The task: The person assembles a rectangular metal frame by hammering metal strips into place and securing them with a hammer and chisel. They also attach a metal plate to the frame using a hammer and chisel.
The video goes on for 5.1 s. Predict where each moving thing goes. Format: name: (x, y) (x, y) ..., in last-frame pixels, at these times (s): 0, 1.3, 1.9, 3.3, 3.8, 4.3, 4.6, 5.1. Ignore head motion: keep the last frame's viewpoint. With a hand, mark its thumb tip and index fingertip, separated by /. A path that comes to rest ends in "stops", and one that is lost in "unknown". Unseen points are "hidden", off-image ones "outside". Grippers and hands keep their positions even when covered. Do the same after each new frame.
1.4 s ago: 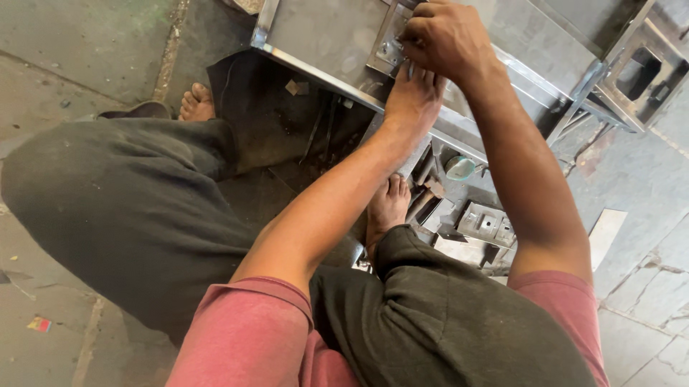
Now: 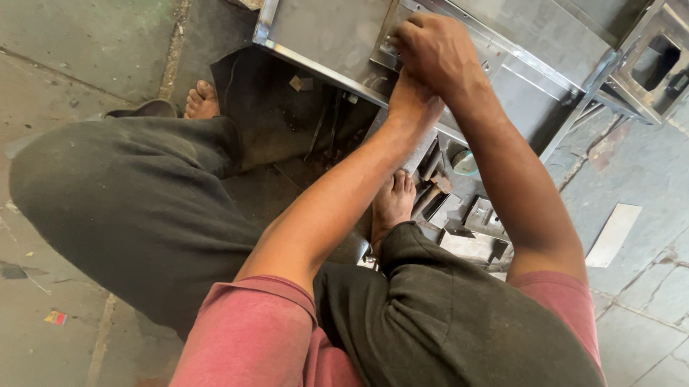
rectangular metal lock plate: (401, 45) (402, 44) (445, 67) (437, 117) (438, 124) (436, 124) (435, 124) (472, 158)
left hand: (441, 88)/(447, 63) (443, 86)/(446, 63) (396, 96)/(411, 91) (392, 148)/(409, 145) (387, 151)/(404, 148) (386, 153)/(406, 149) (386, 152)/(405, 150) (418, 176)/(430, 173)
right hand: (389, 39)/(402, 40) (385, 51)/(387, 45) (557, 196)/(558, 191) (474, 125)/(478, 118) (471, 124)/(477, 116) (467, 127)/(473, 120) (465, 134)/(470, 128) (502, 163)/(515, 151)

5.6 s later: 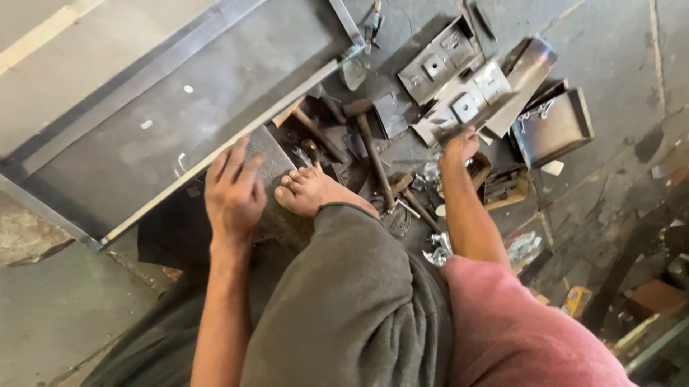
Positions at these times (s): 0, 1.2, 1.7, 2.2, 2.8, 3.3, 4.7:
rectangular metal lock plate: (463, 104) (443, 104) stops
wooden-handled hammer: (371, 148) (371, 148) (360, 125) (364, 131) (390, 124) (375, 79) (347, 95)
steel chisel: hidden hidden (262, 191) (237, 166) (165, 46) (176, 43) (184, 52)
left hand: (253, 168)/(259, 156) (231, 194)/(235, 183) (265, 178)/(264, 170) (215, 137)/(222, 132) (175, 47)/(157, 40) (186, 54)/(174, 46) (195, 66)/(178, 34)
right hand: (479, 116)/(464, 118) (356, 83)/(351, 70) (346, 135)/(345, 135) (355, 144)/(371, 122) (378, 158)/(384, 158) (380, 129)/(383, 124) (376, 44)/(358, 42)

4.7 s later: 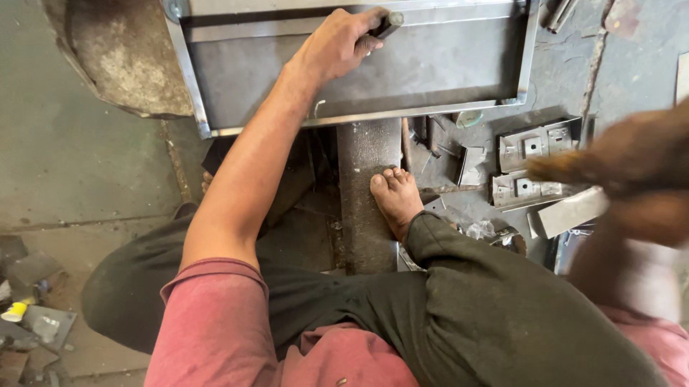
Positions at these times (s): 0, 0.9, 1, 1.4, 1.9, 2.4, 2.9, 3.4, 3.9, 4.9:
wooden-handled hammer: (603, 161) (522, 124) (456, 73) (518, 82) (444, 84) (460, 93) (460, 96) (571, 143) (567, 94) (458, 100)
steel chisel: (381, 29) (366, 33) (366, 31) (358, 21) (355, 29) (352, 32) (362, 38) (363, 39) (356, 29) (360, 30)
left hand: (380, 44)/(388, 12) (376, 46)/(376, 21) (374, 43)/(372, 12) (371, 35)/(357, 2) (375, 42)/(357, 14) (363, 20)/(346, 14) (374, 30)/(363, 23) (382, 46)/(368, 41) (378, 33)/(361, 28) (373, 24)/(358, 19)
right hand: (635, 134)/(601, 121) (497, 97)/(490, 96) (459, 114)/(463, 120) (510, 108)/(506, 117) (450, 122)/(465, 131) (459, 128)/(467, 141) (459, 131)/(466, 142) (549, 113)/(531, 98) (540, 129)/(535, 120) (454, 153)/(462, 154)

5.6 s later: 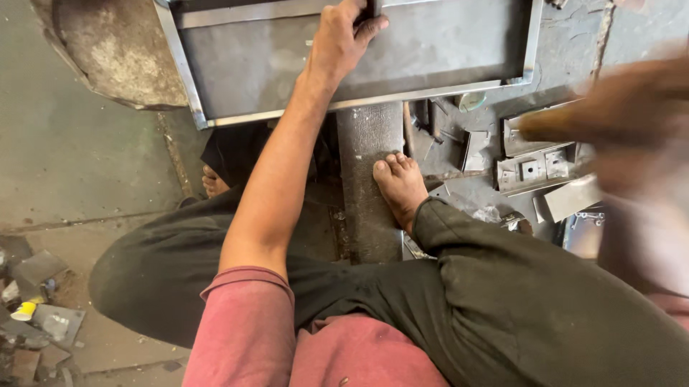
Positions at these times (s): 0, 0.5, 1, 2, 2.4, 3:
wooden-handled hammer: (598, 116) (561, 56) (649, 120) (497, 73) (527, 70) (481, 73)
steel chisel: (374, 11) (372, 6) (390, 8) (367, 15) (372, 18) (380, 15)
left hand: (386, 23)/(370, 17) (386, 7)/outside (388, 36)/(379, 18) (376, 15)/(365, 3) (380, 18)/(369, 13) (381, 35)/(370, 22)
right hand: (485, 123)/(493, 115) (534, 101)/(538, 98) (418, 144)/(429, 134) (481, 123)/(490, 127) (499, 113)/(501, 107) (486, 125)/(494, 120)

